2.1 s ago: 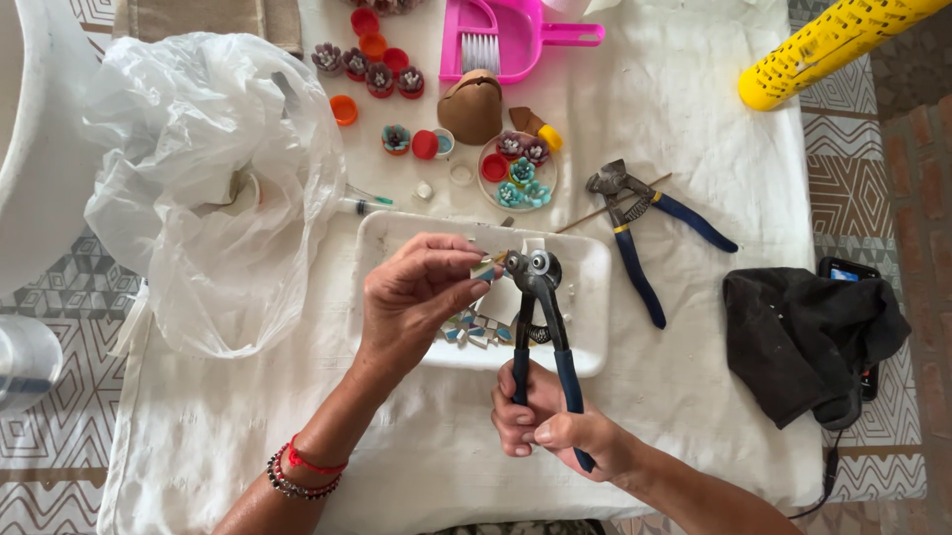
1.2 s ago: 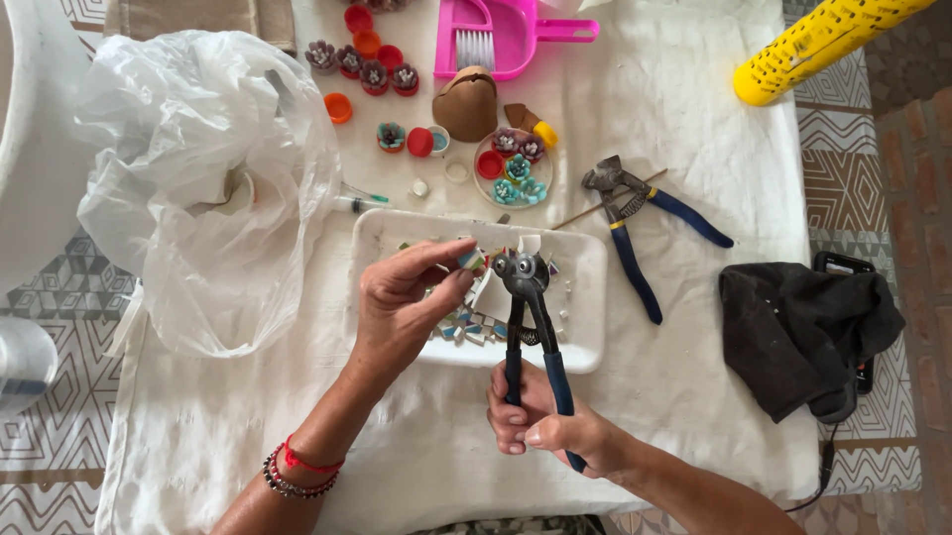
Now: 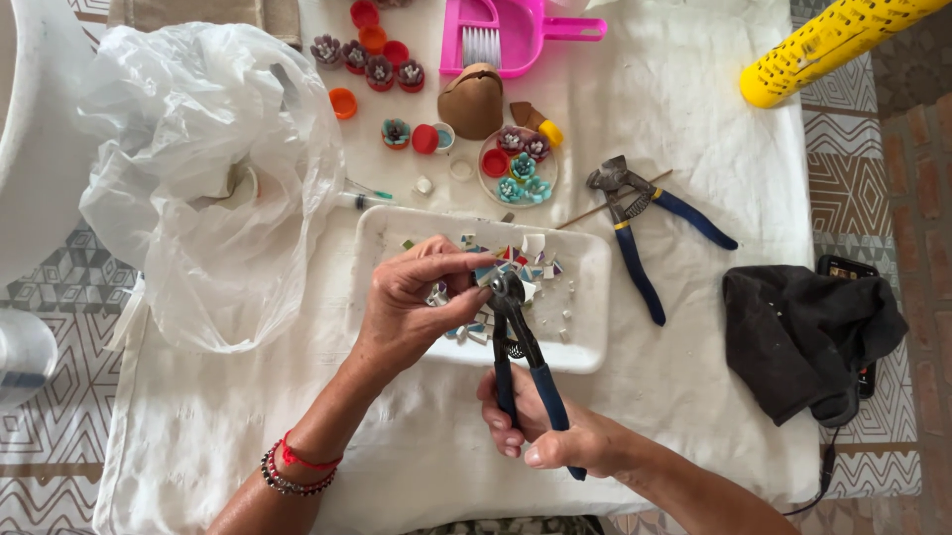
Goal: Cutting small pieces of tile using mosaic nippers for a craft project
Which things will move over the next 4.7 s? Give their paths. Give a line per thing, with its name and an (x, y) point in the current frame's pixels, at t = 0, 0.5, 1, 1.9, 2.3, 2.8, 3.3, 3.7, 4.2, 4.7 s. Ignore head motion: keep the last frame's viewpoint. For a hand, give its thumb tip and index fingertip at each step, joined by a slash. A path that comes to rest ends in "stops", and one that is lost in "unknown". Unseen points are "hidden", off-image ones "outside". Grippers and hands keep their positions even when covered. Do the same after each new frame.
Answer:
right hand: (532, 454)/(485, 406) (531, 448)/(504, 415) (551, 459)/(510, 422) (545, 451)/(515, 417) (548, 454)/(520, 420) (545, 461)/(492, 416) (542, 457)/(515, 419) (547, 458)/(510, 418) (542, 458)/(514, 417) (516, 450)/(485, 417)

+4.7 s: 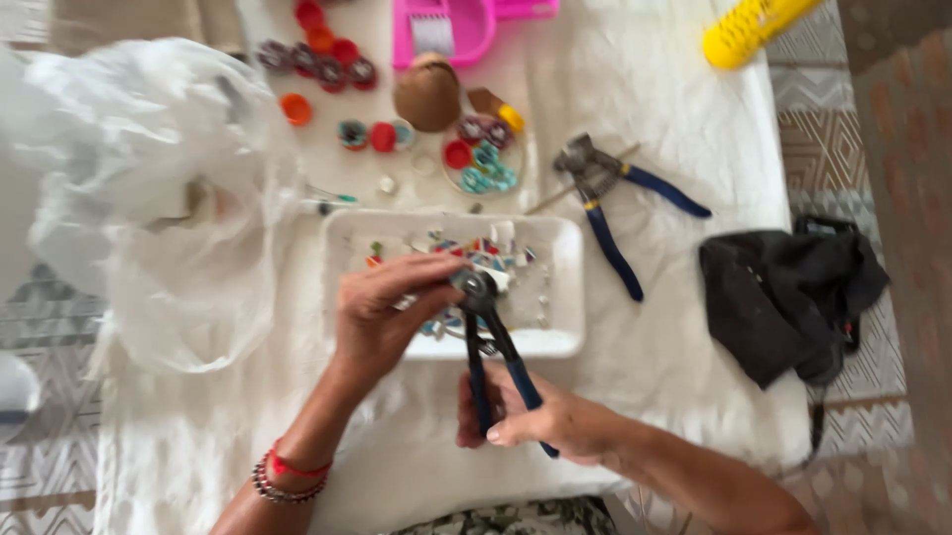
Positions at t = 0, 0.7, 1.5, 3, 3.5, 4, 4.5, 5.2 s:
right hand: (495, 439)/(464, 408) (486, 419)/(465, 395) (503, 430)/(480, 407) (503, 432)/(468, 402) (501, 425)/(475, 403) (507, 430)/(491, 408) (508, 434)/(465, 400) (505, 427)/(487, 405)

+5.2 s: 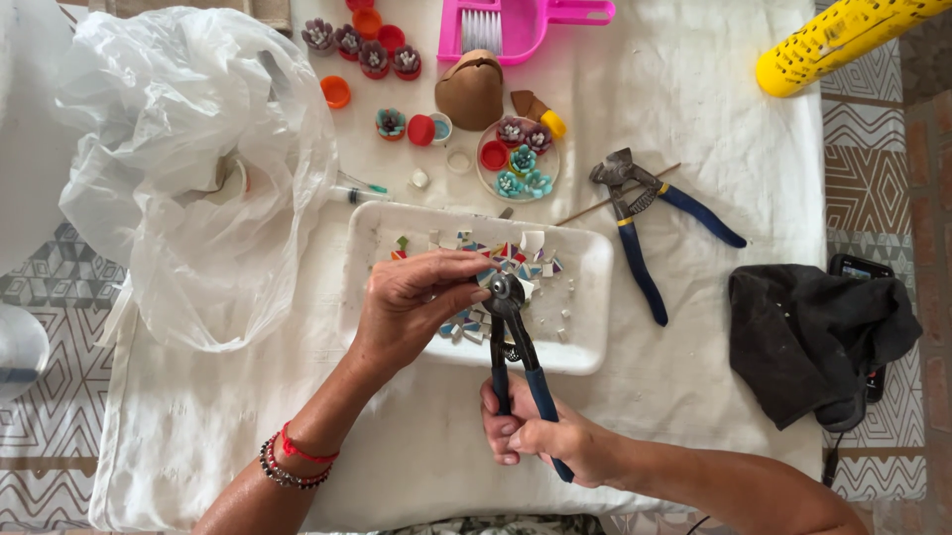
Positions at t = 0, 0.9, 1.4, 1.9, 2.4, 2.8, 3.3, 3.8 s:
wheeled mosaic nippers with blue handles: (515, 348) (518, 341) (562, 315) (639, 294) (628, 304) (612, 293) (547, 303) (538, 308)
small blue tile piece: (485, 276) (474, 263) (456, 238) hidden hidden hidden hidden hidden
yellow and green tile piece: hidden hidden hidden hidden hidden (508, 239) (465, 244) (461, 241)
left hand: (486, 294)/(487, 270) (474, 283)/(482, 254) (454, 253)/(463, 229) (479, 262)/(494, 255) (521, 240)/(511, 257) (501, 236)/(502, 241) (466, 267)/(462, 228) (467, 264)/(458, 233)
right hand: (518, 442)/(500, 417) (523, 442)/(510, 417) (566, 427)/(537, 398) (615, 417)/(591, 376) (610, 425)/(584, 383) (597, 409)/(572, 372) (549, 408)/(526, 374) (541, 411)/(516, 379)

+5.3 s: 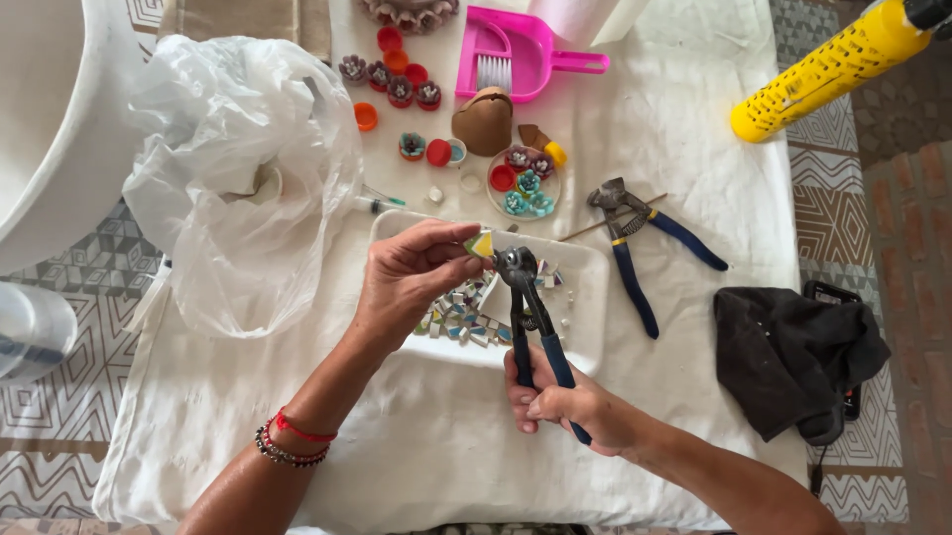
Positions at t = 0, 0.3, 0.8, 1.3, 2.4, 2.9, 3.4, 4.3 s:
wheeled mosaic nippers with blue handles: (533, 317) (530, 319) (528, 323) (524, 327) (522, 329) stops
yellow and green tile piece: (479, 244) (481, 248) (486, 247) (495, 260) stops
left hand: (478, 268)/(477, 232) (480, 271)/(480, 233) (484, 267)/(482, 236) (493, 269)/(492, 252) (497, 272)/(492, 257) stops

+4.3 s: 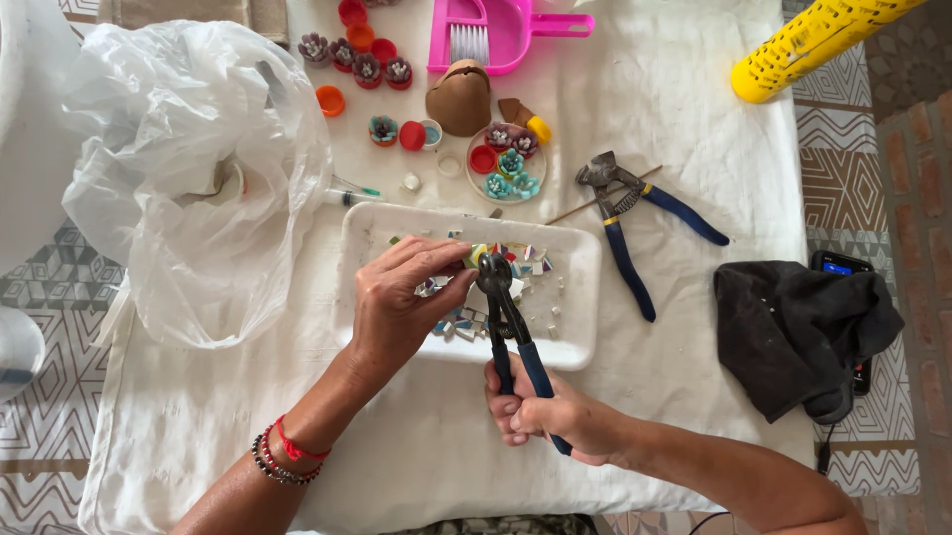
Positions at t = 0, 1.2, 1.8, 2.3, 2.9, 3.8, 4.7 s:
yellow and green tile piece: (476, 256) (477, 259) (477, 259) (480, 262) (482, 265) (475, 258) (453, 251)
left hand: (474, 267)/(471, 252) (475, 269)/(469, 255) (475, 270)/(470, 255) (479, 273)/(477, 259) (481, 276)/(476, 261) (473, 270)/(468, 255) (449, 257)/(449, 220)

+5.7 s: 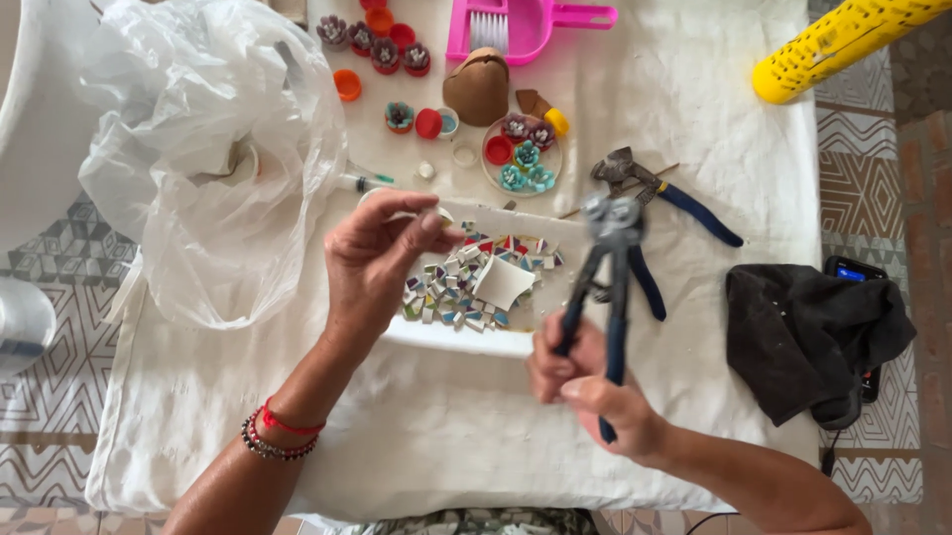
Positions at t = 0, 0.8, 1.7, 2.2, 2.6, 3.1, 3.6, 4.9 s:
wheeled mosaic nippers with blue handles: (602, 290) (600, 276) (571, 292) (547, 292) (528, 304) (525, 309) stops
yellow and green tile piece: (442, 220) (442, 210) (436, 220) (449, 229) (467, 236) (454, 226) (455, 230) (482, 245)
left hand: (438, 223)/(438, 206) (435, 223)/(437, 201) (425, 213)/(428, 200) (447, 234)/(448, 195) (457, 260)/(468, 213) (449, 242)/(466, 199) (453, 236)/(446, 220) (482, 264)/(470, 245)
right hand: (564, 389)/(559, 356) (573, 378)/(561, 344) (571, 402)/(544, 351) (564, 397)/(534, 357) (554, 402)/(525, 377) (555, 413)/(518, 376) (551, 409)/(517, 372) (546, 416)/(513, 380)

